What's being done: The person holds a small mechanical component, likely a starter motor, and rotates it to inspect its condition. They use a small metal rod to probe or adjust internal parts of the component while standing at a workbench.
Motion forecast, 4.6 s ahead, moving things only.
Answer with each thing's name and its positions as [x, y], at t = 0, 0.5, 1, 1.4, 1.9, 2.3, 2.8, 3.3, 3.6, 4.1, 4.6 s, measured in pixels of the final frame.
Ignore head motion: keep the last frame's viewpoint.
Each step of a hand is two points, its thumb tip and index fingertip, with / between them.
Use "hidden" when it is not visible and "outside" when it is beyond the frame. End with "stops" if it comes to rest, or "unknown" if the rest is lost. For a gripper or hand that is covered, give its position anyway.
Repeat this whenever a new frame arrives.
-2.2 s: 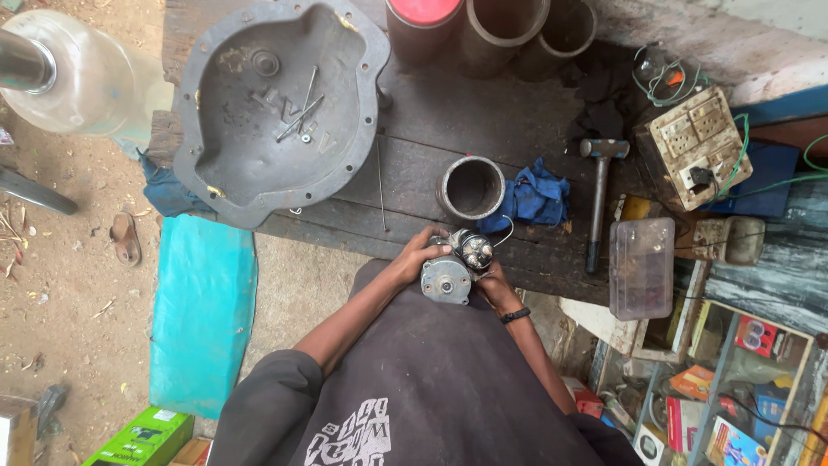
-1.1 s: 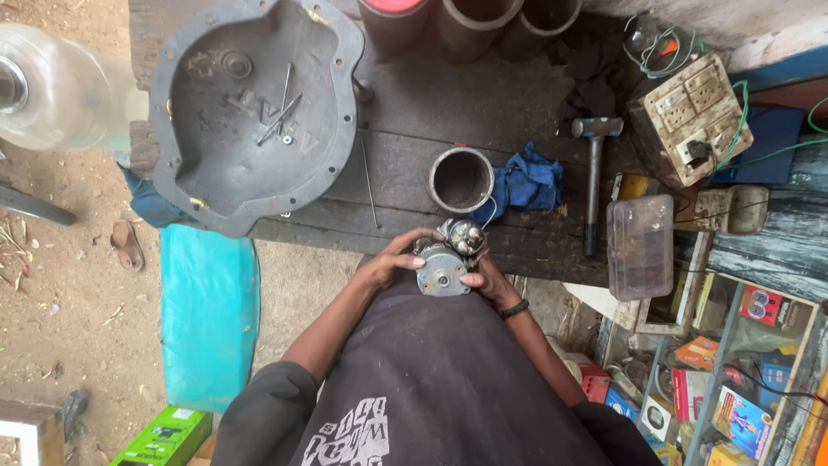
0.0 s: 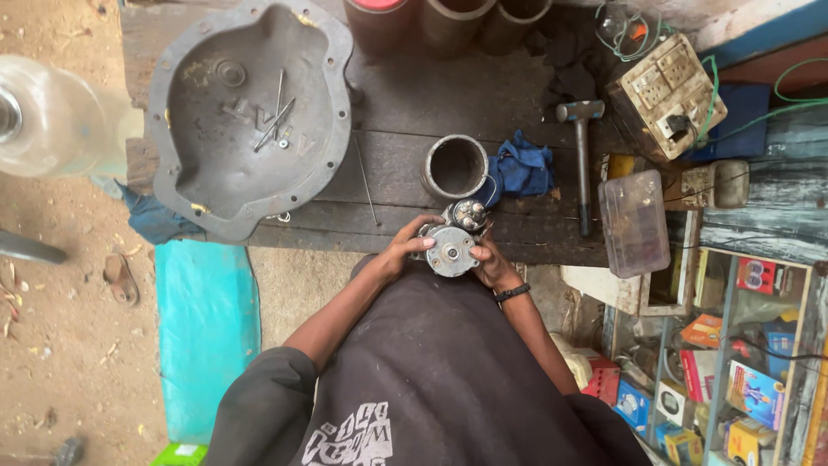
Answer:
metal starter motor with solenoid: [453, 242] [456, 242] [451, 242] [453, 248] [449, 246] [443, 249] stops
left hand: [430, 244]/[443, 222] [431, 243]/[444, 223] [428, 246]/[441, 225] [429, 250]/[440, 227] [424, 251]/[437, 228] [414, 255]/[430, 229] [413, 256]/[427, 229] [412, 260]/[426, 229] [410, 257]/[425, 230] stops
right hand: [476, 251]/[460, 219] [477, 253]/[460, 218] [474, 253]/[463, 213] [474, 255]/[458, 216] [471, 258]/[458, 215] [465, 260]/[455, 214] stops

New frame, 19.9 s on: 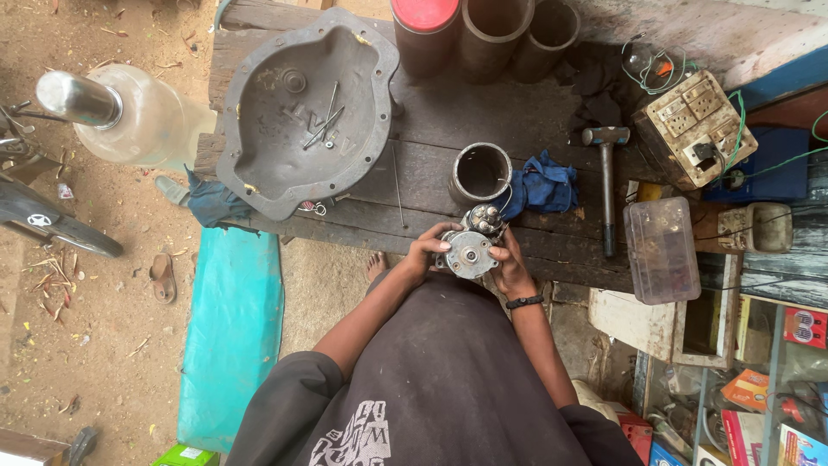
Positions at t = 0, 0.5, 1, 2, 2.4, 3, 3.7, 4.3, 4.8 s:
left hand: [444, 248]/[459, 228] [445, 249]/[459, 229] [449, 248]/[463, 229] [450, 246]/[470, 226] [459, 239]/[477, 225] [459, 242]/[474, 226] [456, 243]/[473, 226] stops

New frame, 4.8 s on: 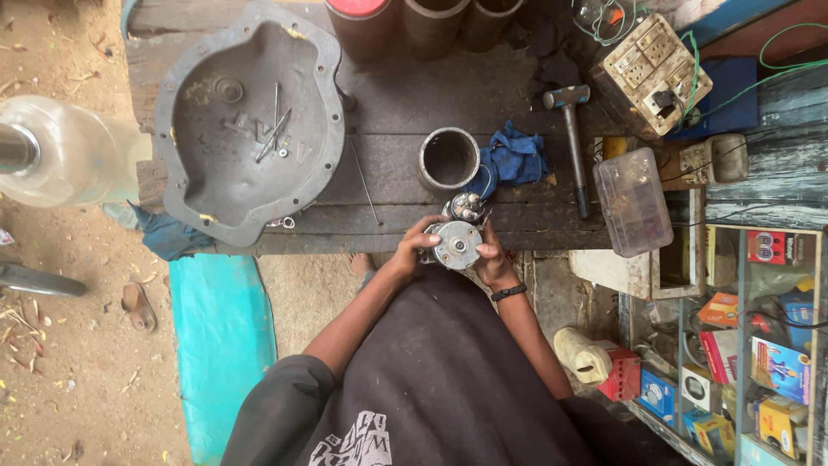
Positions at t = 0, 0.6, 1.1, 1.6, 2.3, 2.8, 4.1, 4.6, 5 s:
right hand: [483, 248]/[468, 205] [477, 253]/[470, 207] [478, 257]/[478, 206] [477, 260]/[476, 209] stops

